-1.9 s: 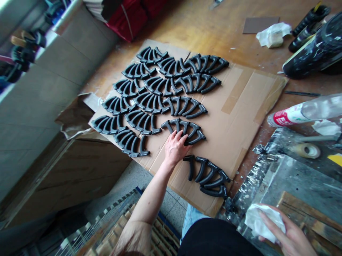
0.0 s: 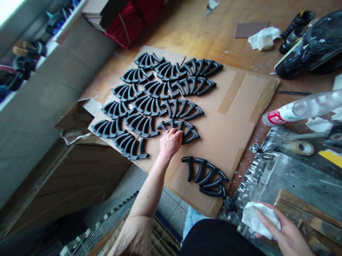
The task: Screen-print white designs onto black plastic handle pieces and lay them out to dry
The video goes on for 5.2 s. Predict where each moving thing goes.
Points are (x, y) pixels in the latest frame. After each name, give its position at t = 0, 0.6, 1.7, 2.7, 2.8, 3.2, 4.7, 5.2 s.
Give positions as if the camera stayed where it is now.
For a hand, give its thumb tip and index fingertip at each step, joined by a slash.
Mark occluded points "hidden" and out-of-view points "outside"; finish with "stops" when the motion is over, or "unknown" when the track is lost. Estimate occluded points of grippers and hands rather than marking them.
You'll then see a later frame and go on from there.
white wiping cloth: (260, 219) (259, 218) (262, 240) outside outside outside outside outside
black plastic handle: (192, 138) (192, 138) (192, 138) (193, 138) (193, 137) (193, 131) (197, 141) (197, 141)
black plastic handle: (188, 131) (188, 131) (198, 190) (246, 167) (246, 167) (246, 167) (276, 247) (276, 246)
black plastic handle: (180, 126) (180, 127) (189, 178) (233, 154) stops
black plastic handle: (172, 124) (171, 124) (181, 173) (225, 149) stops
black plastic handle: (163, 127) (164, 127) (170, 174) (215, 146) stops
left hand: (182, 135)/(183, 133) (185, 138)/(182, 135) (193, 199)/(192, 192) (193, 146)/(191, 138) (191, 144)/(189, 138) (195, 139)/(192, 132) (266, 247)/(261, 241) (263, 246)/(261, 240)
right hand: (257, 208)/(252, 204) (257, 208)/(252, 203) (261, 232)/(254, 221) outside/(284, 252) outside/(283, 251) outside outside/(284, 242) outside/(286, 251)

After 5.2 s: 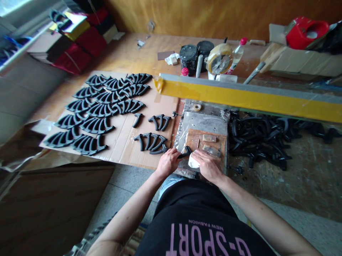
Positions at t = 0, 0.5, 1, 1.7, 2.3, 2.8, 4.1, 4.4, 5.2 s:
white wiping cloth: (193, 161) (188, 147) (187, 143) (213, 143) (231, 154) (206, 145) (189, 158) (190, 160) (212, 148)
black plastic handle: (184, 154) (182, 155) (182, 153) (190, 143) hidden hidden hidden hidden hidden
black plastic handle: (159, 144) (159, 144) (159, 144) (159, 144) (159, 144) (160, 142) (182, 155) (183, 154) (194, 144)
left hand: (181, 159)/(181, 158) (181, 159)/(181, 157) (181, 159)/(181, 157) (187, 149)/(186, 145) (187, 132)/(188, 129) (161, 144)/(160, 143) (182, 158)/(184, 157) (184, 159)/(185, 156) (194, 148)/(194, 143)
right hand: (199, 160)/(190, 155) (188, 148)/(188, 145) (187, 145)/(188, 142) (211, 141)/(211, 139) (229, 153)/(230, 150) (208, 146)/(208, 141) (194, 159)/(184, 152) (197, 162)/(186, 155) (208, 150)/(210, 142)

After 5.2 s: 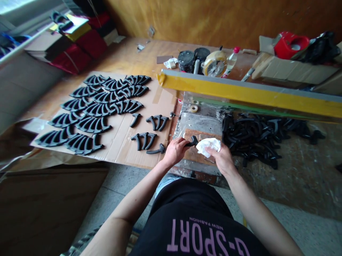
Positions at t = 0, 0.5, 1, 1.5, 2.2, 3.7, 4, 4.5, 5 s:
white wiping cloth: (207, 146) (206, 137) (212, 139) (198, 141) (185, 158) (204, 152) (198, 145) (182, 154) (185, 160)
black plastic handle: (190, 143) (197, 150) (193, 125) stops
black plastic handle: (156, 151) (156, 151) (156, 151) (152, 148) (177, 155) (202, 131) stops
black plastic handle: (151, 141) (151, 141) (151, 141) (151, 141) (151, 141) (152, 137) (156, 138) (175, 155) (177, 157)
left hand: (190, 147)/(191, 142) (193, 153)/(195, 148) (181, 132)/(183, 125) (155, 150)/(153, 146) (178, 160)/(180, 157) (157, 139)/(154, 136) (158, 143)/(155, 141) (178, 159)/(177, 160) (177, 160)/(178, 160)
right hand: (204, 148)/(206, 141) (205, 138)/(207, 133) (215, 138)/(215, 135) (200, 142)/(199, 137) (190, 160)/(180, 153) (202, 148)/(203, 147) (197, 143)/(197, 140) (188, 157)/(178, 150) (191, 160)/(180, 152)

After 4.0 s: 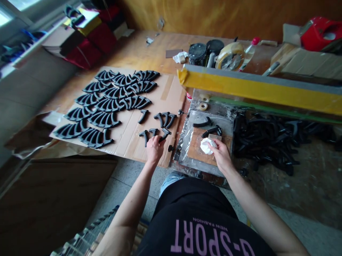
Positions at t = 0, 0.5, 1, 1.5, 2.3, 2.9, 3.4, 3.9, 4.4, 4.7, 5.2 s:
white wiping cloth: (207, 146) (189, 153) (192, 159) (193, 151) (221, 140) (212, 143) (191, 151) (193, 155) (221, 150) (225, 148) (213, 145)
black plastic handle: (164, 135) (183, 154) (185, 156) (186, 156) (207, 131) (203, 130) (203, 130) (203, 130) (203, 130) hidden hidden
black plastic handle: (154, 133) (154, 133) (154, 133) (154, 133) (154, 133) (165, 136) (184, 155) (186, 156) (195, 151) (209, 133) (206, 133)
black plastic handle: (145, 137) (145, 137) (145, 137) (145, 137) (145, 137) (145, 137) (145, 137) (145, 137) (145, 137) (145, 137) (154, 134)
left hand: (165, 141)/(163, 139) (185, 158)/(184, 159) (185, 159)/(185, 159) (187, 159)/(186, 158) (203, 136)/(204, 129) (166, 141)/(165, 139) (187, 159)/(188, 156) (188, 159)/(187, 158) (192, 156)/(192, 152) (200, 137)/(206, 130) (155, 140)/(154, 139)
right hand: (206, 143)/(206, 140) (196, 157)/(186, 149) (199, 160)/(188, 151) (196, 151)/(193, 144) (218, 137)/(220, 135) (214, 143)/(211, 134) (198, 156)/(190, 148) (198, 159)/(190, 152) (223, 145)/(219, 144) (226, 143)/(223, 141) (214, 141)/(213, 139)

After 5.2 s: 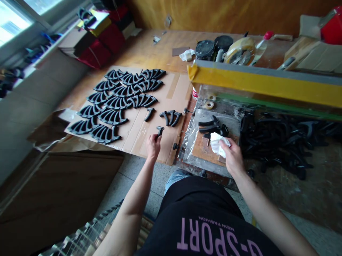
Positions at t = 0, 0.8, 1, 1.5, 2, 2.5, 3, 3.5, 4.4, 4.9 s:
white wiping cloth: (219, 144) (197, 157) (192, 149) (207, 150) (199, 141) (236, 144) (225, 147) (200, 144) (198, 159) (221, 148)
black plastic handle: (159, 132) (189, 153) (189, 155) (192, 153) (193, 152) (210, 127) hidden hidden hidden hidden
black plastic handle: (177, 118) (177, 118) (177, 118) (177, 118) (177, 118) (177, 118) (174, 120) (193, 154) (189, 156) (199, 150)
left hand: (161, 138)/(159, 137) (190, 158)/(189, 157) (190, 158)/(189, 157) (190, 158)/(190, 155) (189, 158)/(190, 154) (199, 126)/(202, 120) (174, 124)/(173, 122) (186, 159)/(189, 155) (186, 160)/(189, 156) (193, 155)/(194, 150)
right hand: (220, 141)/(219, 138) (202, 159)/(192, 151) (199, 155)/(190, 146) (209, 148)/(204, 145) (202, 141)/(201, 140) (236, 140)/(237, 139) (227, 144)/(225, 140) (207, 147)/(199, 139) (204, 164)/(195, 156) (225, 143)/(220, 144)

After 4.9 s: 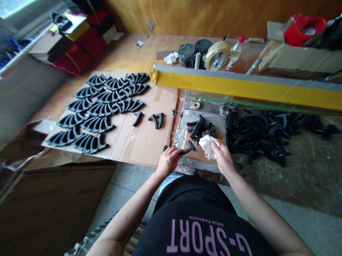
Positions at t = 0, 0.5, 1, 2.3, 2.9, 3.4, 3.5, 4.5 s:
white wiping cloth: (208, 146) (213, 147) (204, 148) (184, 152) (187, 149) (194, 142) (205, 141) (206, 140)
black plastic handle: (161, 119) (161, 119) (161, 120) (178, 158) (181, 158) (184, 155) (188, 150) (195, 144)
black plastic handle: (154, 121) (154, 121) (154, 121) (154, 121) (154, 121) (154, 121) (154, 121) (175, 147)
left hand: (183, 155)/(184, 151) (165, 123)/(162, 119) (165, 127)/(161, 125) (178, 161)/(178, 160) (178, 162)/(178, 160) (178, 161)/(179, 157) (183, 157)/(184, 152) (172, 155)/(174, 149)
right hand: (211, 141)/(207, 142) (215, 144)/(211, 141) (205, 144)/(203, 141) (191, 157)/(183, 149) (188, 152)/(189, 148) (193, 145)/(194, 145) (203, 142)/(205, 141) (210, 144)/(206, 135)

